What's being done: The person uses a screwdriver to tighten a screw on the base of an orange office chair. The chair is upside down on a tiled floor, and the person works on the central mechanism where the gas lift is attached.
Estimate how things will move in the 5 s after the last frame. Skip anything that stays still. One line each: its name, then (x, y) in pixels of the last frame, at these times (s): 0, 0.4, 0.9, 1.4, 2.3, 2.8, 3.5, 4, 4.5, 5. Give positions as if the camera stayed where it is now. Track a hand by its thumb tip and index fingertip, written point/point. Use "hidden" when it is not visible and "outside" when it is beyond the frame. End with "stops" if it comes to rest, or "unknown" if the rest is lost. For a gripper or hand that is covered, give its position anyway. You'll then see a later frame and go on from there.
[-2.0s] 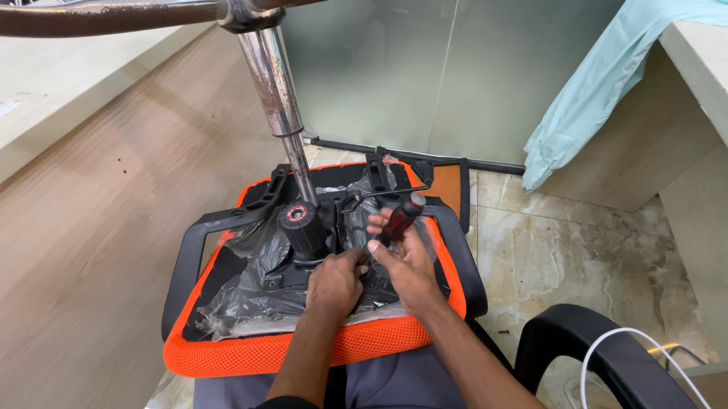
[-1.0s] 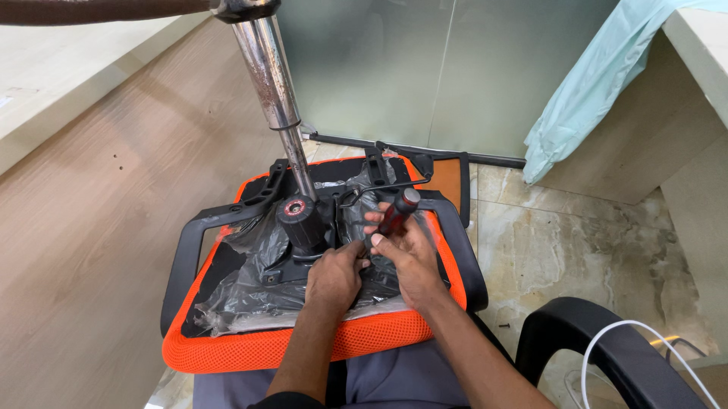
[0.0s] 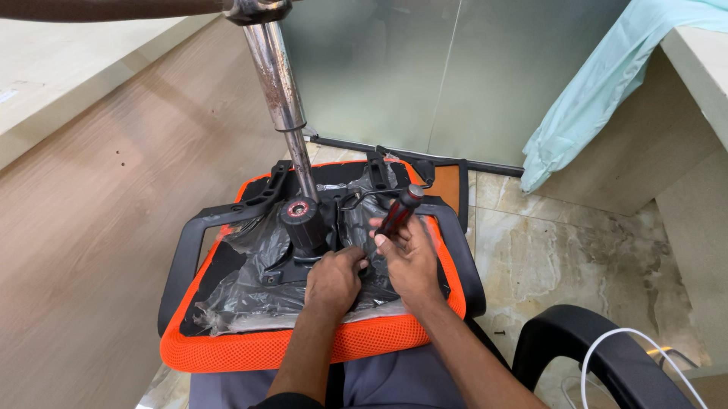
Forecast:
right hand: (376, 238)/(390, 206) (369, 235)/(378, 213) (372, 236)/(383, 215) (383, 237)/(388, 217) (379, 242)/(384, 213) (379, 239)/(381, 220) (371, 241)/(383, 229) (374, 240)/(384, 229) (373, 240)/(380, 227) (369, 243)/(377, 230)

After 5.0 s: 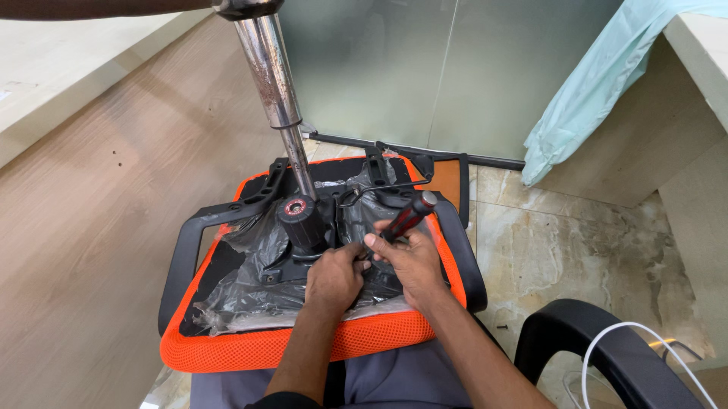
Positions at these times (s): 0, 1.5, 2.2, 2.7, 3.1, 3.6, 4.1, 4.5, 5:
right hand: (369, 240)/(376, 227) (377, 236)/(386, 217) (375, 235)/(392, 219) (375, 235)/(389, 223) (374, 238)/(386, 221) (374, 239)/(379, 219) (369, 243)/(376, 226) (365, 242)/(378, 227) (370, 237)/(384, 224)

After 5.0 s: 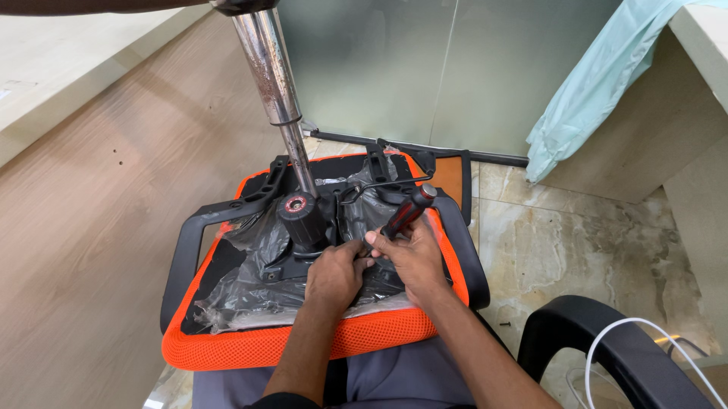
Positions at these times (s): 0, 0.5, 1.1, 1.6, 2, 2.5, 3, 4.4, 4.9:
right hand: (371, 236)/(384, 223) (371, 236)/(380, 222) (374, 242)/(382, 215) (379, 234)/(385, 213) (380, 231)/(389, 217) (369, 236)/(377, 225) (376, 237)/(386, 220) (365, 238)/(368, 225) (372, 234)/(382, 220)

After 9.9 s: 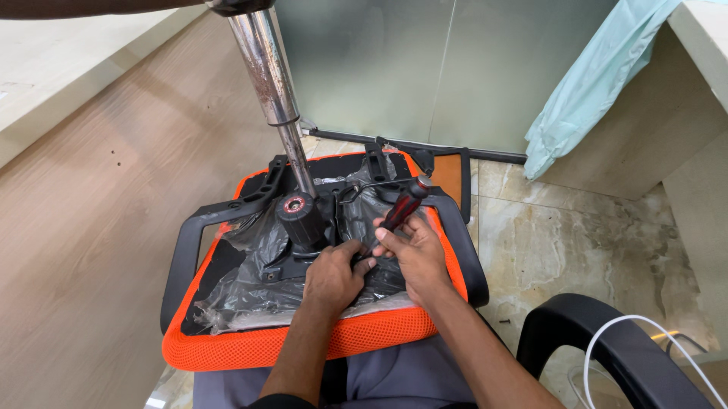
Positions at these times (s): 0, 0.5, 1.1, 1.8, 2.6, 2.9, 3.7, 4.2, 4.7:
right hand: (379, 232)/(383, 216) (382, 231)/(385, 210) (380, 235)/(385, 213) (373, 236)/(386, 220) (379, 236)/(380, 220) (370, 237)/(375, 230) (372, 236)/(382, 225) (370, 236)/(380, 230) (369, 238)/(383, 220)

